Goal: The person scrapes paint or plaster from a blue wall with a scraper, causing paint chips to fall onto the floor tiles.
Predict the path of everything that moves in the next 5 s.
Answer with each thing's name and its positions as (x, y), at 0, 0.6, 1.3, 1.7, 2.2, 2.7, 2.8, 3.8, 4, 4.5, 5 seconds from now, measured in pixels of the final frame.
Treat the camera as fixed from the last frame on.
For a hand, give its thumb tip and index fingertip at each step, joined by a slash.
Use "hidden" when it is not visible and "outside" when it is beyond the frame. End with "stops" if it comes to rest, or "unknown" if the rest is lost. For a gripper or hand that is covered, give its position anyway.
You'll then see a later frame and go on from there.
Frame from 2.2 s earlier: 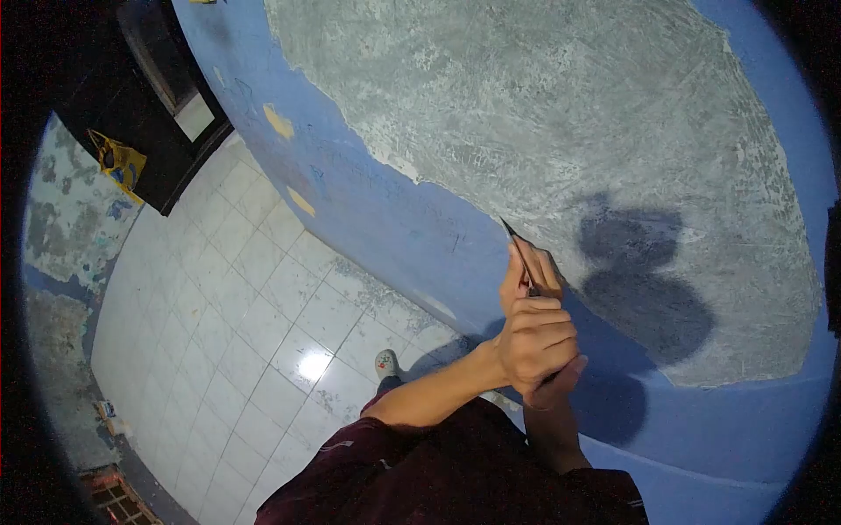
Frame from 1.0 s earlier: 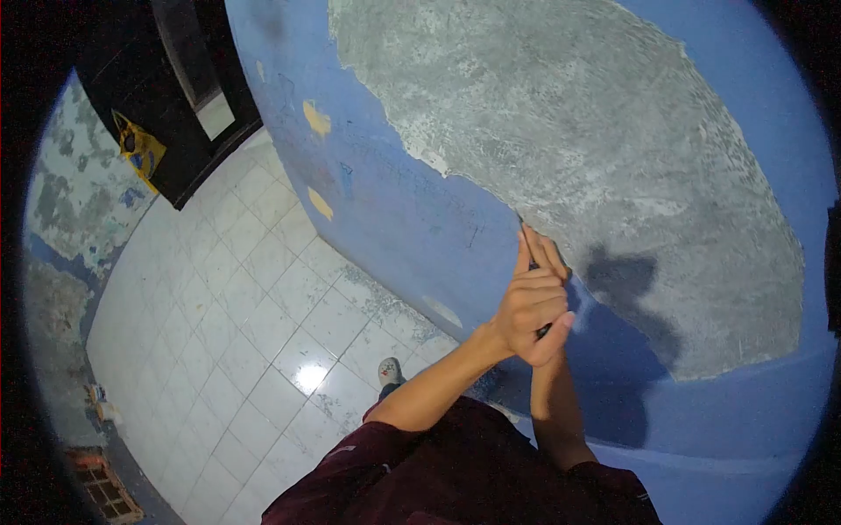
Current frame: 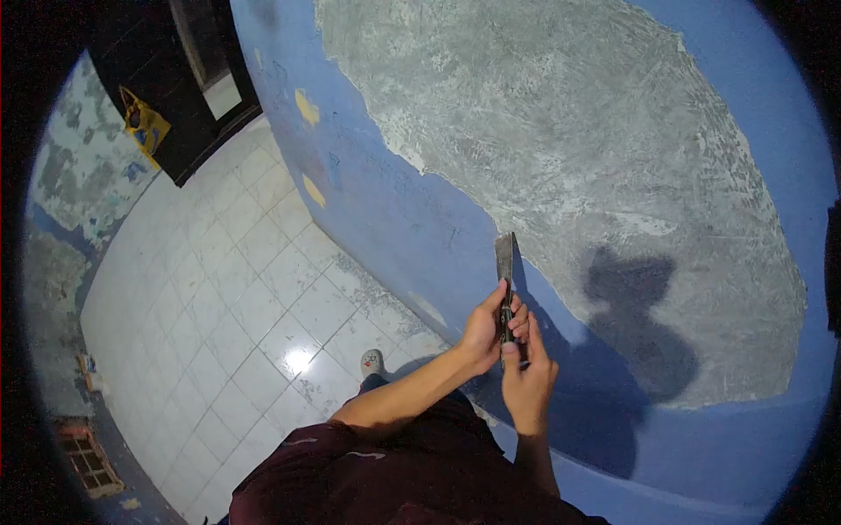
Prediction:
metal scraper with black handle: (507, 294) (513, 278) (493, 306) (576, 217) (630, 177) (634, 186) (628, 181) (556, 77) (558, 20) (613, 14) outside
left hand: (502, 278)/(514, 306) (498, 250)/(512, 277) (506, 291)/(507, 303) (553, 245)/(577, 219) (615, 195)/(629, 146) (627, 205)/(638, 154) (626, 198)/(636, 149) (525, 85)/(554, 65) (520, 20)/(555, 12) outside outside
right hand: (506, 337)/(531, 313) (519, 328)/(540, 296) (535, 279)/(536, 249) (633, 183)/(648, 151) (682, 134)/(705, 97) (677, 131)/(710, 97) (673, 128)/(706, 94) (558, 230)/(581, 186) (507, 275)/(521, 244) (519, 302)/(533, 280) (516, 315)/(528, 297)

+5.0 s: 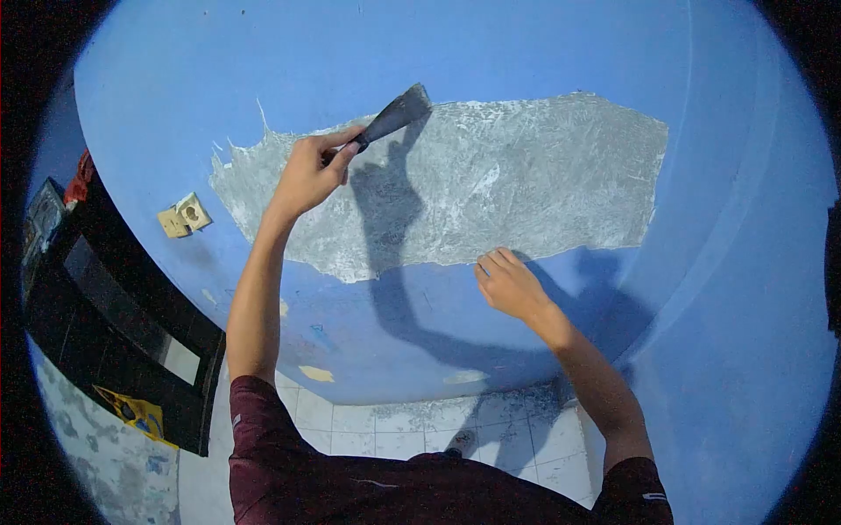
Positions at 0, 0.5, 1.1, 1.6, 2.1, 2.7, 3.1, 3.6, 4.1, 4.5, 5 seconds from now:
metal scraper with black handle: (367, 135) (375, 132) (382, 131) (392, 128) (406, 172) (421, 174) (426, 173) (423, 176) (412, 178) (407, 174) (357, 136)
left hand: (353, 148)/(363, 132) (362, 143)/(371, 126) (369, 141)/(379, 123) (378, 142)/(389, 122) (403, 186)/(406, 179) (426, 180)/(436, 185) (430, 173)/(442, 178) (427, 177)/(438, 173) (420, 179)/(431, 173) (405, 184)/(412, 184) (348, 145)/(349, 135)
right hand: (484, 281)/(480, 268) (481, 290)/(479, 280) (465, 302)/(462, 291) (459, 302)/(455, 292) (460, 219)/(458, 185) (428, 148)/(424, 121) (427, 145)/(428, 122) (426, 148)/(422, 120) (431, 144)/(420, 117) (443, 179)/(432, 148) (502, 378)/(500, 368)

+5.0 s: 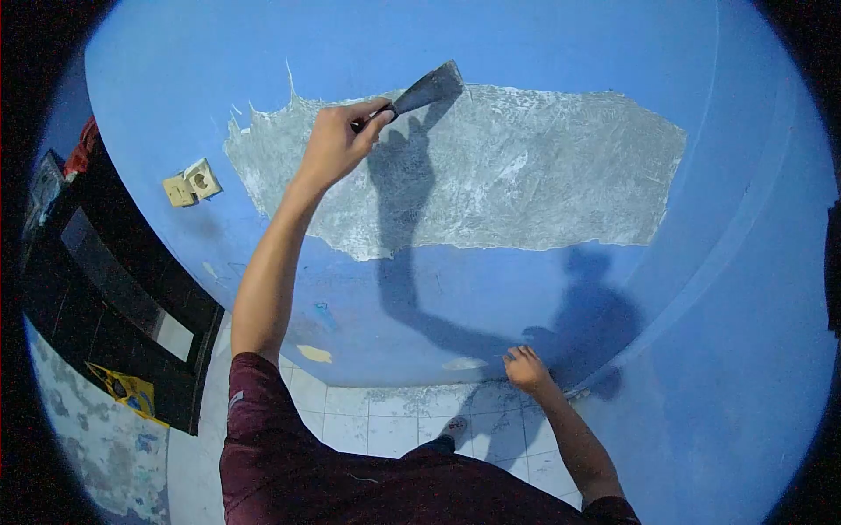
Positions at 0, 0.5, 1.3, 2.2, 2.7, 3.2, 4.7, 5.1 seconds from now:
metal scraper with black handle: (396, 108) (403, 111) (463, 157) (462, 153) (467, 154) (470, 154) (421, 97) (440, 103)
left hand: (387, 115)/(386, 106) (399, 118)/(396, 114) (463, 163)/(466, 171) (463, 160)/(470, 173) (471, 154)/(482, 165) (475, 155)/(488, 166) (418, 101)/(394, 112) (437, 105)/(411, 115)
right hand: (509, 365)/(507, 355) (501, 300)/(497, 288) (475, 139)/(465, 103) (472, 133)/(468, 104) (473, 130)/(468, 98) (476, 130)/(470, 98) (516, 458)/(521, 453) (518, 499)/(515, 499)

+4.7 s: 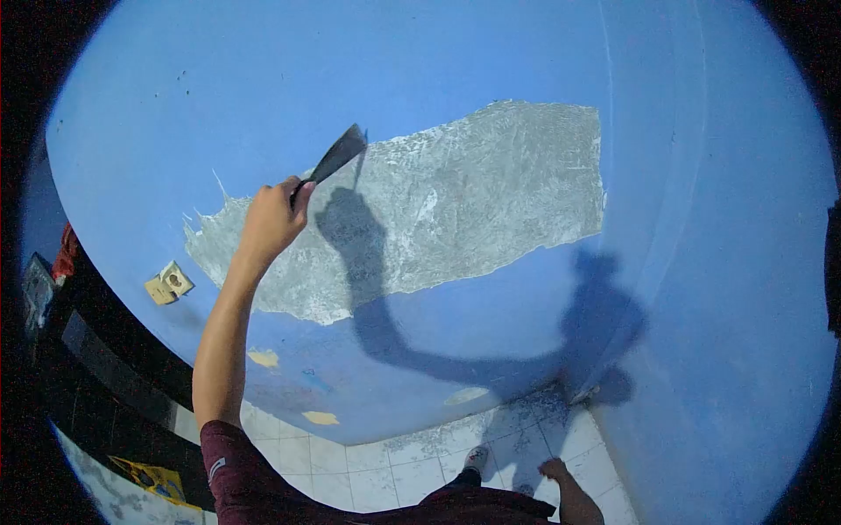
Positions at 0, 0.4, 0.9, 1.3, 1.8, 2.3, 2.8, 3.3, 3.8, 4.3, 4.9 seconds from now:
metal scraper with black handle: (314, 177) (328, 179) (404, 219) (450, 197) (468, 183) (459, 186) (468, 184) (463, 186) (457, 187) (466, 185) (395, 171)
left hand: (310, 184)/(298, 197) (324, 182)/(310, 196) (408, 226)/(414, 233) (455, 198)/(464, 206) (476, 180)/(485, 187) (469, 184)/(476, 196) (475, 182)/(482, 192) (473, 185)/(480, 197) (469, 187)/(476, 201) (475, 184)/(483, 196) (397, 180)/(387, 195)
right hand: (534, 472)/(539, 466) (547, 511)/(545, 511) (541, 418)/(543, 417) (487, 201)/(486, 167) (468, 165)/(452, 139) (462, 164)/(455, 137) (467, 159)/(452, 134) (465, 160)/(452, 135) (461, 162)/(453, 135) (464, 160)/(454, 134) (561, 450)/(561, 446)

